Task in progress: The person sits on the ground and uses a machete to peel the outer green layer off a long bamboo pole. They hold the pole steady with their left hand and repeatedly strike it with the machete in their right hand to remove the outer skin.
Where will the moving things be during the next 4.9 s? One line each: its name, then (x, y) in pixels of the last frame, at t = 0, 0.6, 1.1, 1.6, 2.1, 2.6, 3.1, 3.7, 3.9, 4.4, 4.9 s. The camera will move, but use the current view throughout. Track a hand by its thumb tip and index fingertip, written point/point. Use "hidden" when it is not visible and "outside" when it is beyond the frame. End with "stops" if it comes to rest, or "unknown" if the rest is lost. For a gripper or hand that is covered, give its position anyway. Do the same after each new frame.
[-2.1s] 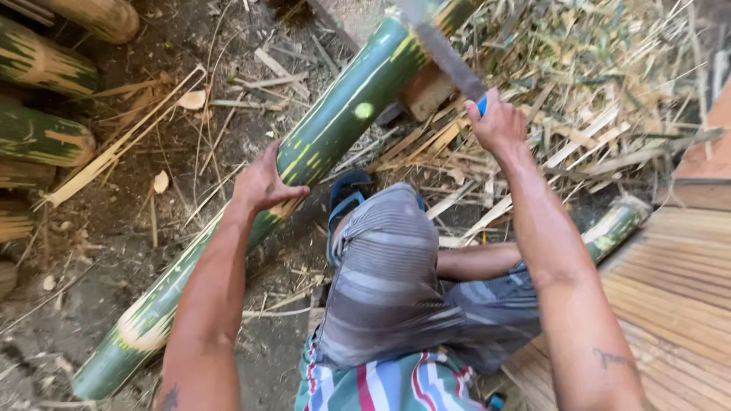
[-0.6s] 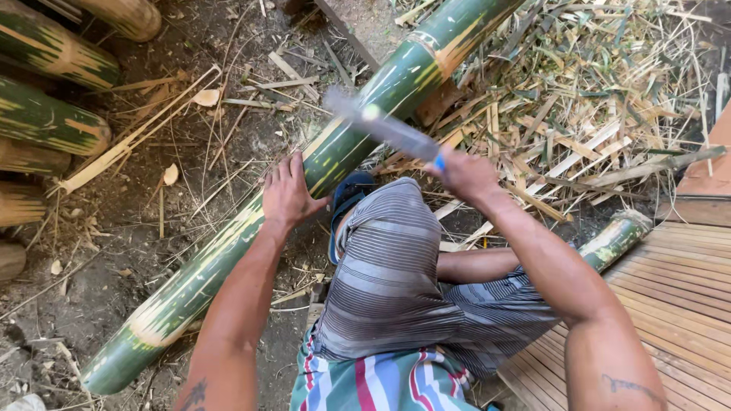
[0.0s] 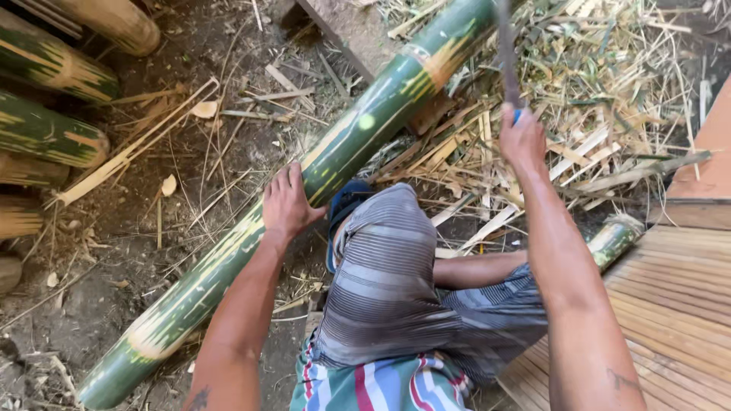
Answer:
long green bamboo pole: (328, 166) (329, 168) (322, 167) (326, 167) (329, 171) (314, 154) stops
machete with blue handle: (508, 59) (408, 140) (382, 157) (529, 56) (505, 67) (442, 86) (424, 103) (437, 93) (426, 99) (454, 74) (398, 136)
left hand: (326, 207)/(295, 158) (327, 210)/(295, 161) (326, 205)/(294, 166) (327, 210)/(295, 167) (326, 213)/(299, 164) (310, 201)/(282, 141) (312, 203)/(279, 149) (311, 201)/(282, 149) (310, 203)/(281, 150) (308, 198)/(279, 147) (303, 193)/(279, 145)
right hand: (508, 103)/(512, 120) (460, 148)/(475, 150) (431, 169)/(455, 160) (512, 95)/(517, 122) (498, 120)/(507, 134) (453, 141)/(472, 136) (447, 148)/(463, 154) (458, 141)/(473, 149) (450, 137)/(470, 140) (466, 123)/(479, 138) (439, 148)/(457, 154)

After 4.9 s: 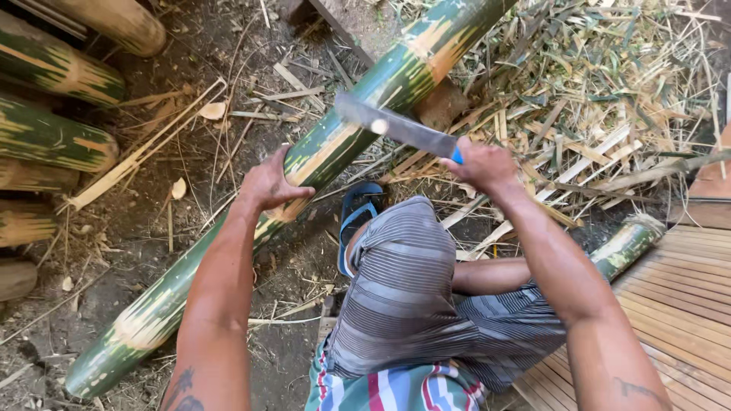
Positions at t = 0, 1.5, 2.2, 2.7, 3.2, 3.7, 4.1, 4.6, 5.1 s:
long green bamboo pole: (320, 156) (326, 165) (321, 159) (326, 169) stops
machete with blue handle: (408, 131) (446, 99) (427, 102) (525, 63) (421, 109) (442, 108) (431, 99) (447, 104) (457, 83)
left hand: (310, 192)/(285, 143) (318, 207)/(292, 151) (320, 210)/(292, 153) (325, 211)/(291, 155) (326, 210)/(292, 156) (330, 215)/(294, 161) (331, 214)/(297, 161) (330, 214)/(298, 163) (327, 211)/(292, 158)
right hand: (451, 144)/(470, 149) (468, 144)/(485, 145) (440, 163)/(460, 161) (521, 109)/(525, 129) (448, 151)/(468, 155) (491, 127)/(511, 136) (458, 142)/(478, 144) (488, 141)/(500, 154) (493, 121)/(508, 128)

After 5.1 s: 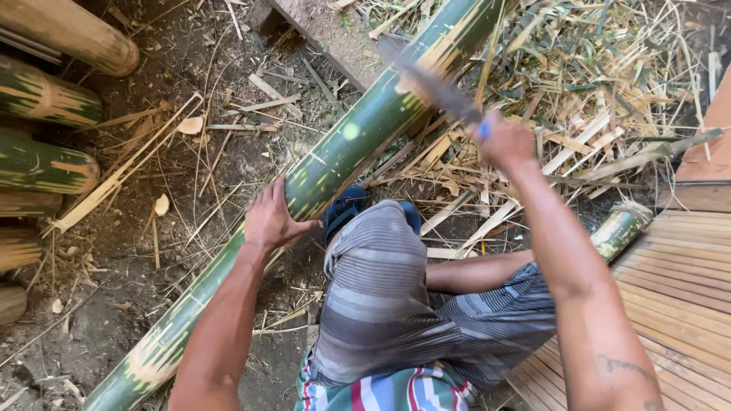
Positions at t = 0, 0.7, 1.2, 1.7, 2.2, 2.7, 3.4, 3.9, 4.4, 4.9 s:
machete with blue handle: (439, 90) (515, 40) (529, 30) (563, 29) (378, 135) (426, 101) (431, 94) (396, 154) (383, 145) (480, 88)
right hand: (477, 126)/(493, 132) (521, 100)/(544, 99) (521, 84)/(543, 83) (544, 72)/(557, 84) (409, 175)/(429, 170) (454, 147)/(474, 148) (455, 141)/(469, 149) (451, 157)/(458, 164) (419, 182)/(439, 177) (489, 118)/(509, 135)

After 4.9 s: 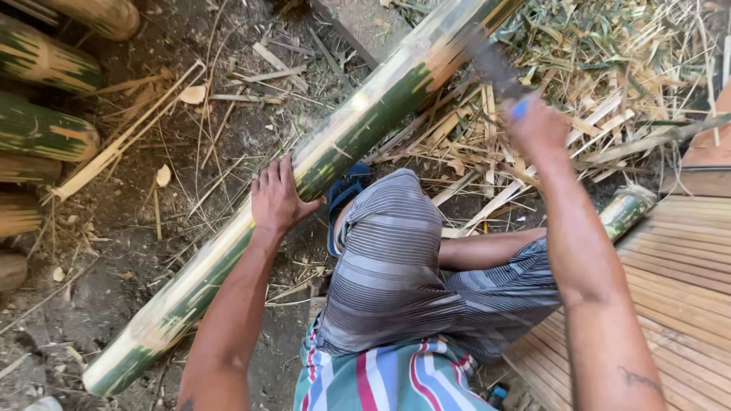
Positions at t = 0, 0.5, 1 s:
machete with blue handle: (495, 69) (488, 51) (641, 35)
right hand: (502, 99)/(521, 118) (497, 100)/(515, 113) (609, 66)/(590, 88)

